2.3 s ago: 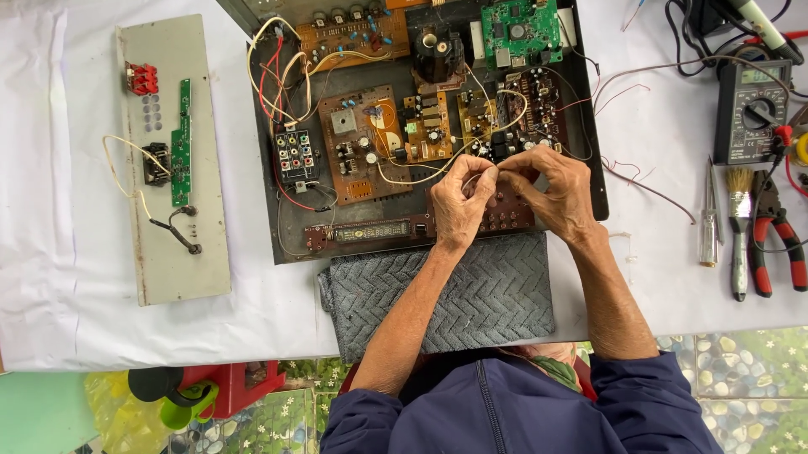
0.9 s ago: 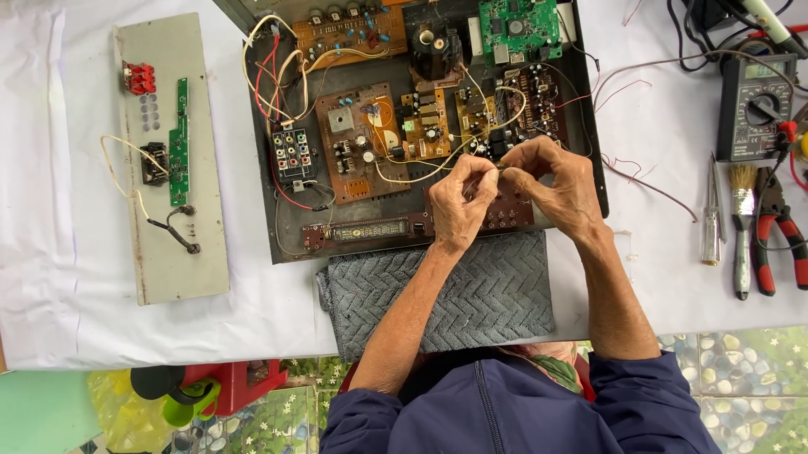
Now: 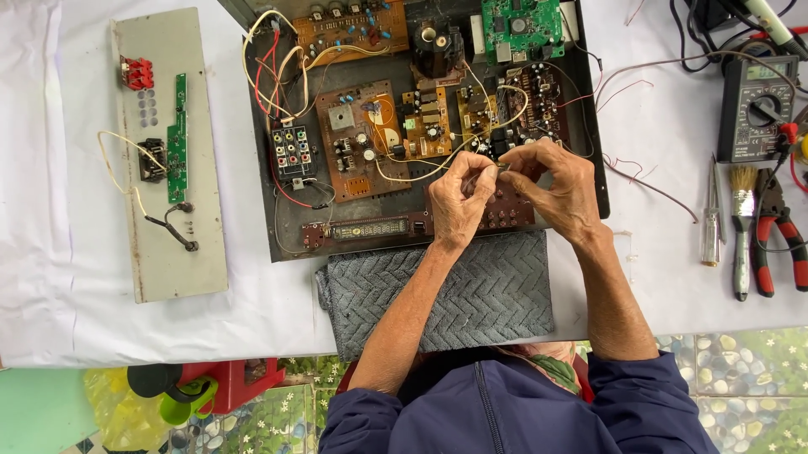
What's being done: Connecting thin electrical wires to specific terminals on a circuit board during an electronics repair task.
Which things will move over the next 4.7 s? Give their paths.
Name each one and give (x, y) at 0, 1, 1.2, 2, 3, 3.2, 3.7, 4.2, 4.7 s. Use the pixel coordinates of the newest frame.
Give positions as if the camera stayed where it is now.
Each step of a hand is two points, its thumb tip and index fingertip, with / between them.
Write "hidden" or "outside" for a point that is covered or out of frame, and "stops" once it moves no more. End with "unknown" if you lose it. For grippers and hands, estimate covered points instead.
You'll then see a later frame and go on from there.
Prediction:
thin grey-white wire: (490, 124) (489, 122) (490, 122) (489, 122) (487, 125) (488, 122) (488, 129) (506, 178) (495, 179)
left hand: (493, 167)/(492, 174) (497, 167)/(495, 175) (500, 166)/(498, 173) (496, 166)/(500, 171) (493, 164)/(499, 169) (493, 165)/(501, 169) (499, 169)/(508, 175) (504, 178)/(514, 170) (475, 158)/(481, 152)
right hand: (500, 168)/(504, 160) (500, 168)/(503, 162) (504, 164)/(507, 164) (507, 163)/(513, 161) (509, 163)/(514, 158) (514, 162)/(518, 154) (543, 147)/(548, 145) (595, 147)/(590, 146) (541, 156)/(539, 155)

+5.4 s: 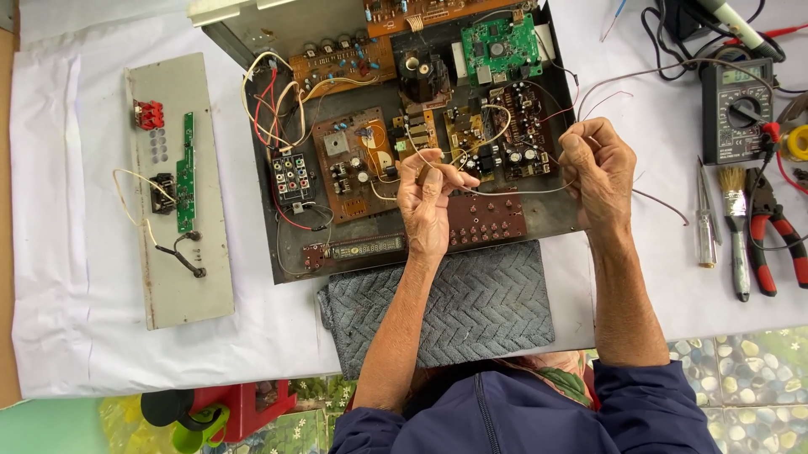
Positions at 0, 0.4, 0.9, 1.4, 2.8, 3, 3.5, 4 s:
thin grey-white wire: (486, 193) (507, 207) (509, 201) (512, 203) (498, 188) (505, 181) (495, 186) (494, 189)
thin yellow wire: (389, 180) (398, 180) (401, 181) (403, 179) (403, 177) (403, 176) (401, 172) (401, 162)
left hand: (437, 172)/(440, 153) (446, 174)/(458, 165) (456, 178)/(470, 170) (454, 180)/(462, 164) (516, 211)/(514, 191) (513, 201)/(501, 176) (497, 188)/(494, 181) (487, 184)/(489, 186)
right hand: (567, 132)/(567, 136) (573, 128)/(572, 130) (576, 130)/(578, 132) (555, 140)/(559, 140) (501, 175)/(505, 169) (496, 180)/(502, 174) stops

